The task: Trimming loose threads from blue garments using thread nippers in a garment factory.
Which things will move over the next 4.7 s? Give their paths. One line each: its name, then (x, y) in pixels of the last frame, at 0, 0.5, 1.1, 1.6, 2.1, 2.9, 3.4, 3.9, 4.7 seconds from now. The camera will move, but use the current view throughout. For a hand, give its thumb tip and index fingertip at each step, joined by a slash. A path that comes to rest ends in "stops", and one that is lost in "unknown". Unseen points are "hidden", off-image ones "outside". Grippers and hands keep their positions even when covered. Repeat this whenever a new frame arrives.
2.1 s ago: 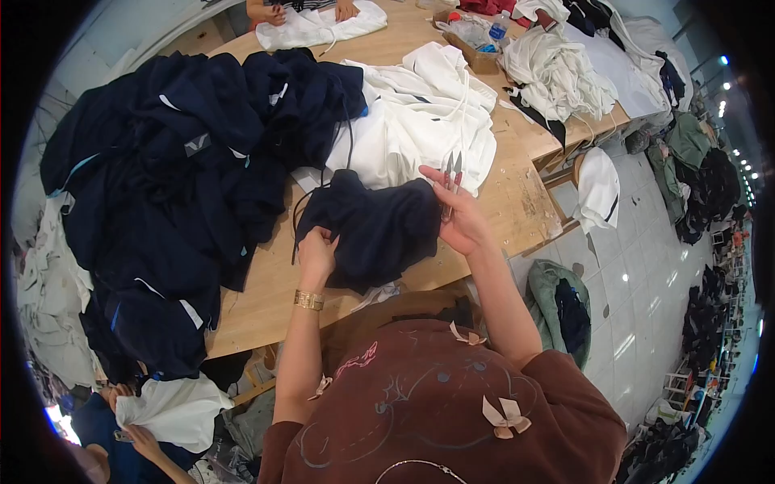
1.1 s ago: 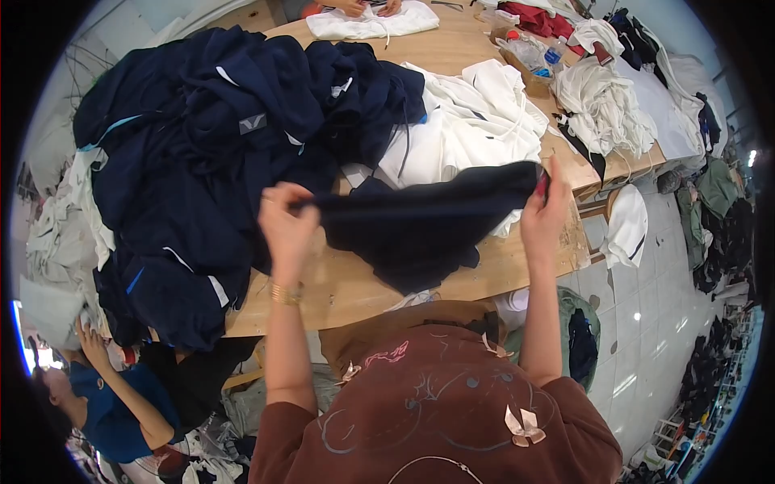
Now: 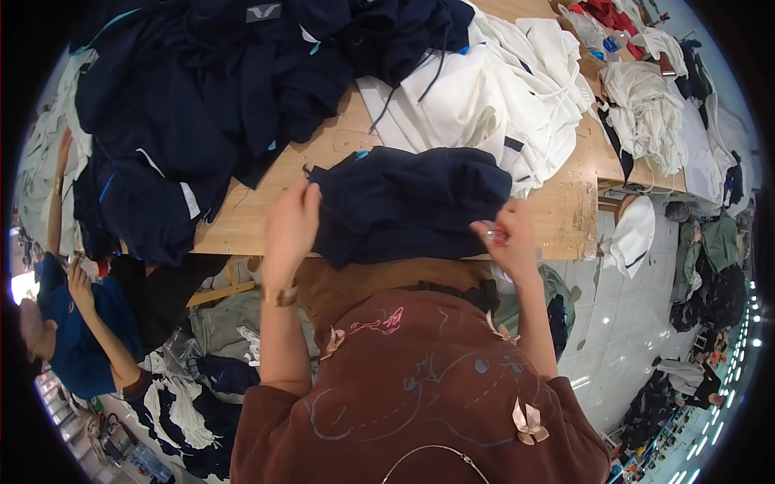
red-handled thread nippers: (494, 234) (533, 225) (615, 223) (656, 256) (615, 215) (583, 204) (580, 191) (515, 156) (513, 176)
navy garment with teal stripe: (409, 206) (391, 203) (419, 208) (432, 226) outside (134, 18) stops
navy garment with white stripe: (397, 44) (397, 44) (397, 44) (397, 44) (397, 44) outside outside (432, 99) (492, 105)
left hand: (316, 186)/(308, 199) (454, 235)/(459, 223) (355, 285)/(357, 236) (443, 177)/(481, 126) unknown
right hand: (488, 222)/(507, 228) (500, 211)/(524, 231) (590, 187)/(604, 219) (603, 233)/(612, 254) (587, 188)/(589, 211) (548, 188)/(554, 216) (544, 175)/(550, 197) (500, 156)/(498, 162) (475, 224)/(469, 233)

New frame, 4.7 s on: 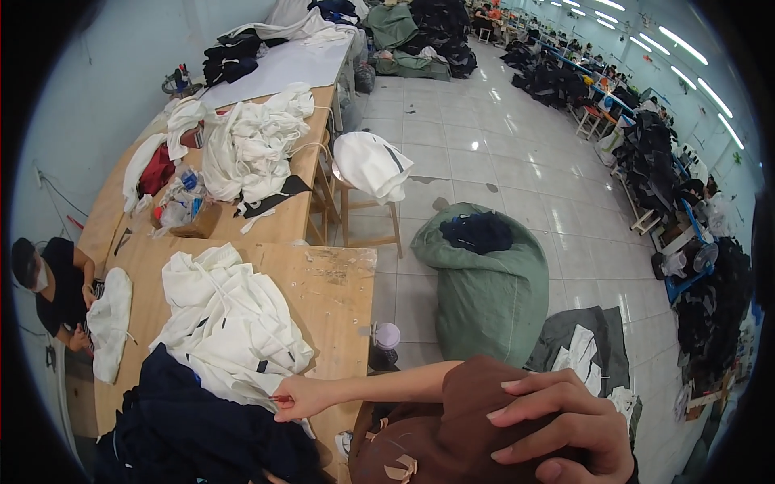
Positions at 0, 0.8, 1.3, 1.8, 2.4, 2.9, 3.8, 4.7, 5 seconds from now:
red-handled thread nippers: (279, 398) (276, 371) (275, 356) (284, 354) (287, 390) (276, 335) (295, 368) (276, 429) (281, 425)
navy garment with white stripe: (224, 436) (258, 449) (267, 443) (256, 445) (262, 450) (291, 439) (303, 424) (290, 474) (283, 472)
left hand: (260, 472)/(251, 483) outside outside (288, 480)/outside (221, 453)/(215, 458) (369, 448)/(351, 439) (245, 437)/(241, 436) (272, 475)/(248, 477) (287, 462)/outside
right hand: (314, 439)/(327, 432) (286, 396)/(290, 388) (272, 379)/(292, 369) (293, 397)/(306, 375) (290, 410)/(304, 392) (271, 363)/(293, 351) (295, 389)/(304, 378) (285, 456)/(279, 444) (286, 448)/(275, 438)

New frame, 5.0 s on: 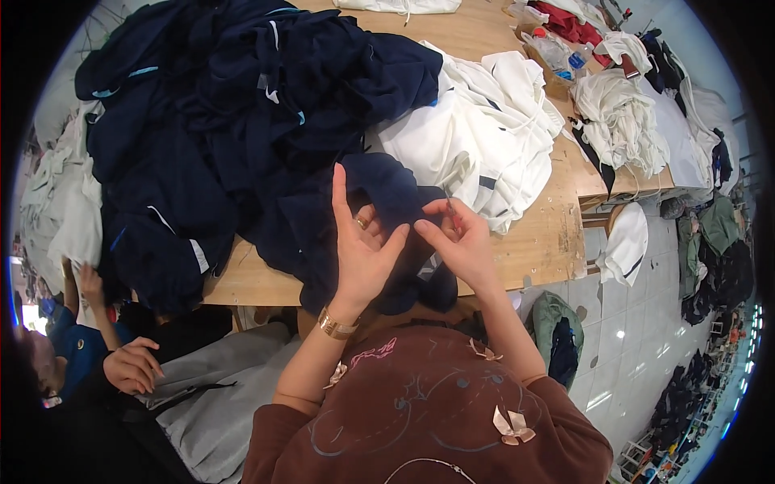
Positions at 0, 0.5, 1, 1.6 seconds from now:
red-handled thread nippers: (453, 219) (468, 217) (457, 220) (440, 230)
left hand: (407, 231)/(341, 169) (417, 239)/(380, 182) (414, 221)/(402, 201) (415, 226)/(405, 209)
right hand: (421, 226)/(427, 211) (432, 221)/(432, 214) (450, 230)/(453, 240) (428, 238)/(451, 240)

